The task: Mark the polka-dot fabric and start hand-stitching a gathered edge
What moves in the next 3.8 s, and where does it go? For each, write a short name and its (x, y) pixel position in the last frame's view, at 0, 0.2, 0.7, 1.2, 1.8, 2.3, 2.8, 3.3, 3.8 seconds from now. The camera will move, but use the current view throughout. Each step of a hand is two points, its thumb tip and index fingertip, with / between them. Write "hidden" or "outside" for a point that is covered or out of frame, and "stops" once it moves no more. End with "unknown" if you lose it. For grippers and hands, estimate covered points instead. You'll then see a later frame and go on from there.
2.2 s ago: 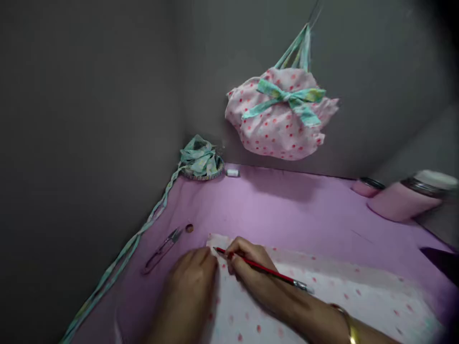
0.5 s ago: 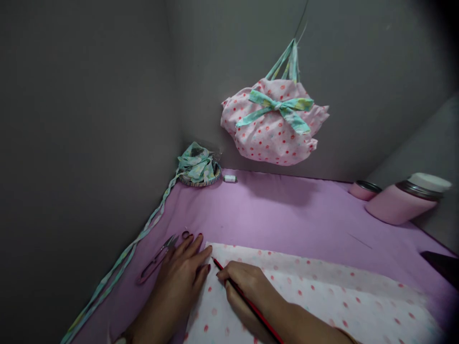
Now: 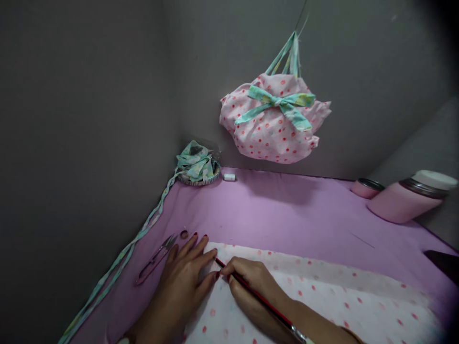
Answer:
red pencil: (258, 297) (279, 288) (270, 287) (267, 289) (288, 299) (280, 309) (294, 306) (312, 311) (332, 316)
left hand: (212, 271)/(218, 252) (212, 270)/(218, 246) (214, 274)/(219, 246) (213, 272)/(217, 246) (213, 273)/(217, 245) (229, 277)/(240, 255) (236, 279)/(243, 251) stops
right hand: (236, 277)/(223, 281) (243, 267)/(235, 268) (242, 276)/(234, 279) (242, 277)/(228, 278) (261, 283)/(246, 285) (258, 286)/(244, 288) (273, 287)/(258, 291) (292, 293)/(275, 294) (310, 299)/(295, 299)

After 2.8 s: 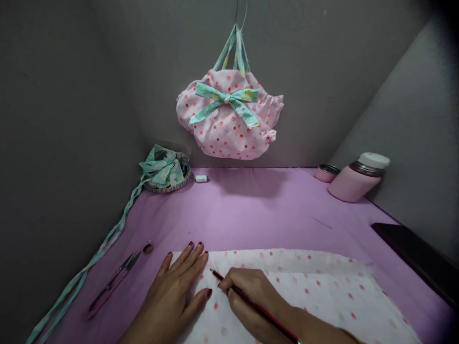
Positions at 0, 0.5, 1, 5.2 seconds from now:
red pencil: (254, 306) (271, 307) (289, 308) outside
right hand: (235, 290)/(220, 297) (254, 292)/(237, 297) (270, 294)/(256, 297) (418, 310)/(395, 298)

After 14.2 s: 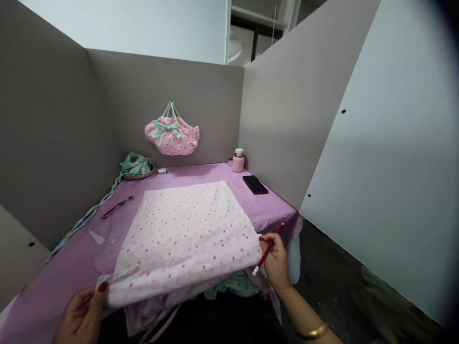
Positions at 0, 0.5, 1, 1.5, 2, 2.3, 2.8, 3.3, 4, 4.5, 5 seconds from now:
red pencil: (268, 249) (255, 239) (258, 237) (256, 238) (263, 251) (263, 257) (266, 253) (256, 216) (261, 219) (272, 261) (237, 251)
white polka-dot fabric piece: (186, 234) (189, 231) (195, 229) (196, 230) (189, 233) (190, 232) (196, 229) (197, 214) (195, 216) (197, 230) (197, 235)
right hand: (261, 240)/(263, 239) (251, 236)/(250, 234) (249, 235)/(252, 237) (249, 235)/(252, 238) (261, 238)/(262, 244) (249, 249)/(257, 251) (254, 246)/(260, 246) (245, 211)/(250, 210) (249, 217)/(253, 212) (261, 252)/(267, 249) (231, 242)/(228, 240)

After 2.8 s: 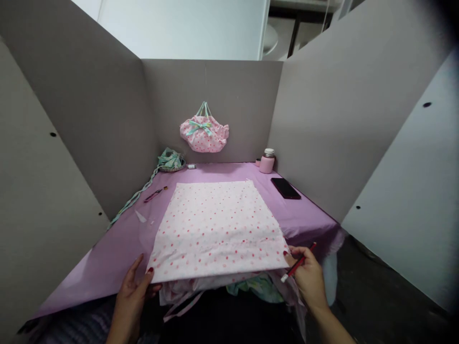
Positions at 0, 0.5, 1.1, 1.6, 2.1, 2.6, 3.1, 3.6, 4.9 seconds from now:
red pencil: (299, 262) (288, 221) (296, 224) (305, 272) (266, 253) (281, 206) (277, 191) (256, 179) (273, 181)
white polka-dot fabric piece: (217, 226) (219, 211) (218, 213) (218, 227) (218, 231) (211, 237) stops
left hand: (155, 269)/(145, 255) (159, 226)/(165, 222) (151, 230)/(155, 229) unknown
right hand: (285, 251)/(292, 253) (276, 214)/(282, 213) (281, 220)/(285, 216) (293, 259)/(299, 258) (259, 243)/(257, 240) (272, 194)/(265, 197) (267, 181)/(262, 185) (249, 174)/(246, 173) (266, 173)/(264, 176)

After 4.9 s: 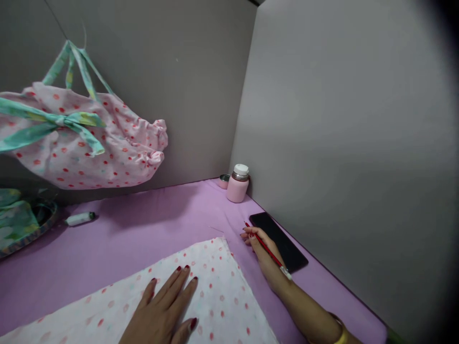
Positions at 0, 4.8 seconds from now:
red pencil: (268, 250) (257, 258)
right hand: (252, 233)/(244, 231) (256, 262)/(260, 261)

